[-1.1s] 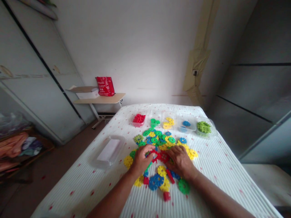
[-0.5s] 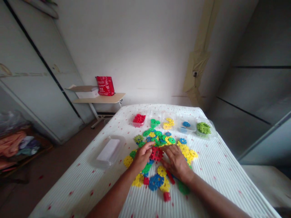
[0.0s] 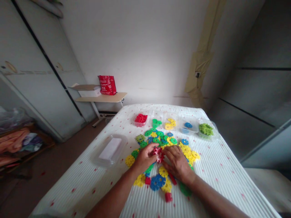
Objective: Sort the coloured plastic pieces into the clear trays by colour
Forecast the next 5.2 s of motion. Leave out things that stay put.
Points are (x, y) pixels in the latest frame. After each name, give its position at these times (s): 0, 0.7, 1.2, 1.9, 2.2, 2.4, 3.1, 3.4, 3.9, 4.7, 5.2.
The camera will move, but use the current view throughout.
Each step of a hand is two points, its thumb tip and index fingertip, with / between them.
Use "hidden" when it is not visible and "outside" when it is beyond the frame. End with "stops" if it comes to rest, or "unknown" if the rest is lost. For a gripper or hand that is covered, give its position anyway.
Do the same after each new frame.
red square lattice piece: (158, 153) (137, 113) hidden hidden hidden hidden hidden hidden hidden hidden hidden
small red cube: (148, 180) (148, 180) (148, 180) (149, 182) (152, 176) (151, 174) (144, 154) (136, 123) hidden hidden hidden
red plastic stick: (173, 179) (173, 179) (173, 179) (171, 173) (171, 170) (167, 187) (165, 163) (156, 143) (146, 117) hidden hidden
left hand: (158, 157)/(159, 146) (137, 115)/(136, 111) (138, 115)/(138, 112) (145, 187)/(151, 181) (151, 177)/(154, 174) (150, 176)/(153, 171) (144, 156)/(146, 152) (136, 125)/(137, 123) (130, 120)/(132, 117) (138, 166)/(140, 145) (148, 176)/(147, 154)
right hand: (164, 160)/(161, 153) (178, 153)/(175, 146) (180, 152)/(176, 147) (170, 178)/(170, 180) (173, 169)/(167, 169) (175, 187)/(166, 191) (167, 164)/(164, 168) (157, 145)/(154, 147) (146, 117)/(146, 116) (174, 147)/(171, 136) (184, 173)/(182, 153)

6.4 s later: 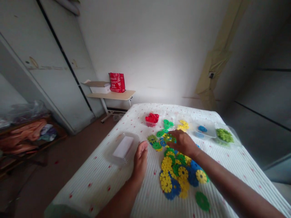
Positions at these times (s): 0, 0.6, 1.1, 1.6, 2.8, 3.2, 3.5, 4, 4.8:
lime green square piece: (169, 138) (192, 131) (209, 125) hidden hidden hidden hidden hidden hidden
lime green square piece: (152, 139) (151, 138) (209, 125) hidden hidden hidden hidden hidden hidden
pile of coloured flower discs: (177, 164) (177, 164) (177, 164) (177, 164) (178, 163) (178, 164) (180, 166) (180, 165) (184, 163)
left hand: (146, 148)/(147, 143) (140, 146)/(141, 141) (144, 147)/(143, 141) (146, 146)/(144, 142) (169, 134)/(167, 130) (171, 136)/(172, 135) (177, 139)/(179, 139) (173, 169)/(174, 159) (181, 174)/(180, 154)
right hand: (168, 142)/(168, 135) (150, 142)/(153, 135) (207, 130)/(207, 123) unknown

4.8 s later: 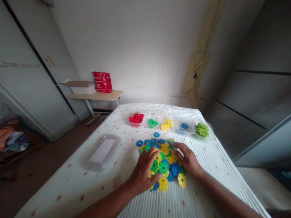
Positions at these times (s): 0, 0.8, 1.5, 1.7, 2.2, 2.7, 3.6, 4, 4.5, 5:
small lime green piece: (171, 144) (173, 139) (212, 126) (210, 131) (210, 131) hidden hidden hidden hidden hidden
left hand: (159, 173)/(158, 153) (146, 159)/(146, 148) (147, 160)/(147, 149) (147, 160)/(147, 149) (147, 160)/(148, 150) (147, 160)/(148, 150) (146, 160)/(147, 150) (143, 159)/(147, 152) (148, 164)/(149, 154) (141, 156)/(143, 152)
right hand: (176, 153)/(171, 145) (175, 138)/(172, 138) (213, 126)/(214, 133) (217, 128)/(217, 133) (214, 136)/(208, 128) unknown

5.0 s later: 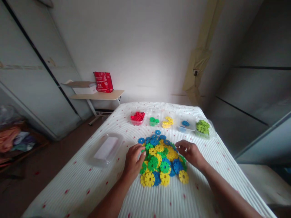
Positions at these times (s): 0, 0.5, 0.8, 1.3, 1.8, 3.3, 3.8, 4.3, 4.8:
large yellow flower disc: (172, 155) (172, 153) (173, 148) (184, 162) (183, 176) hidden hidden hidden hidden
left hand: (143, 153)/(145, 149) (142, 152)/(144, 149) (142, 151)/(144, 149) (142, 151)/(144, 149) (143, 152)/(144, 150) (138, 152)/(141, 148) (140, 143)/(145, 137) (141, 144)/(144, 140) (142, 143)/(144, 140)
right hand: (178, 148)/(175, 148) (172, 157)/(167, 149) (174, 151)/(172, 147) (186, 167)/(182, 160) (185, 182)/(181, 176) (180, 144)/(179, 146) (180, 143)/(178, 144) stops

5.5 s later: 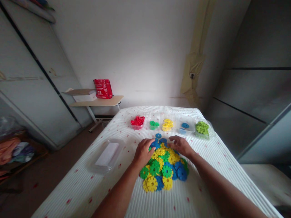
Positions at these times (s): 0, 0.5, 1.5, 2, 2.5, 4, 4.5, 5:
small blue flower disc: (158, 136) (158, 136) (157, 135) (170, 126) hidden hidden hidden hidden
left hand: (153, 147)/(155, 140) (154, 151)/(157, 145) (153, 150)/(154, 148) (151, 148)/(151, 143) (152, 149)/(152, 143) (149, 150)/(153, 144) (149, 150)/(153, 144) (147, 147)/(150, 141)
right hand: (169, 144)/(169, 141) (167, 141)/(167, 137) (158, 138)/(157, 135) (169, 129)/(170, 126) (178, 136)/(176, 135) (171, 132)/(170, 129) (169, 127)/(168, 126) (161, 144)/(158, 139)

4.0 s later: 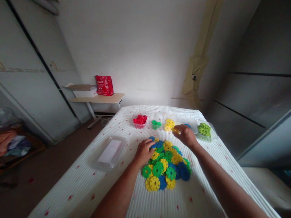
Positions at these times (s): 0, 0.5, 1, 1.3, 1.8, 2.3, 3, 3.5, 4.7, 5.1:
small blue flower disc: hidden (160, 144) (160, 144) (159, 143) (174, 128) hidden hidden hidden hidden hidden
small green flower disc: hidden hidden hidden hidden hidden hidden hidden (167, 146) (156, 126) (156, 126)
left hand: (152, 149)/(156, 143) (152, 149)/(155, 143) (150, 146)/(153, 140) (148, 145)/(152, 140) (148, 145)/(152, 140) (148, 145)/(152, 140) (148, 145)/(152, 140) (148, 145)/(152, 140) (145, 144)/(150, 139) (144, 144)/(148, 139)
right hand: (174, 132)/(173, 129) (172, 127)/(171, 126) (164, 144)/(161, 138) (159, 147)/(156, 141) (174, 130)/(173, 128) (180, 133)/(179, 132) (173, 159)/(164, 153) (166, 150)/(162, 145) (158, 122)/(159, 121) (180, 138)/(179, 141)

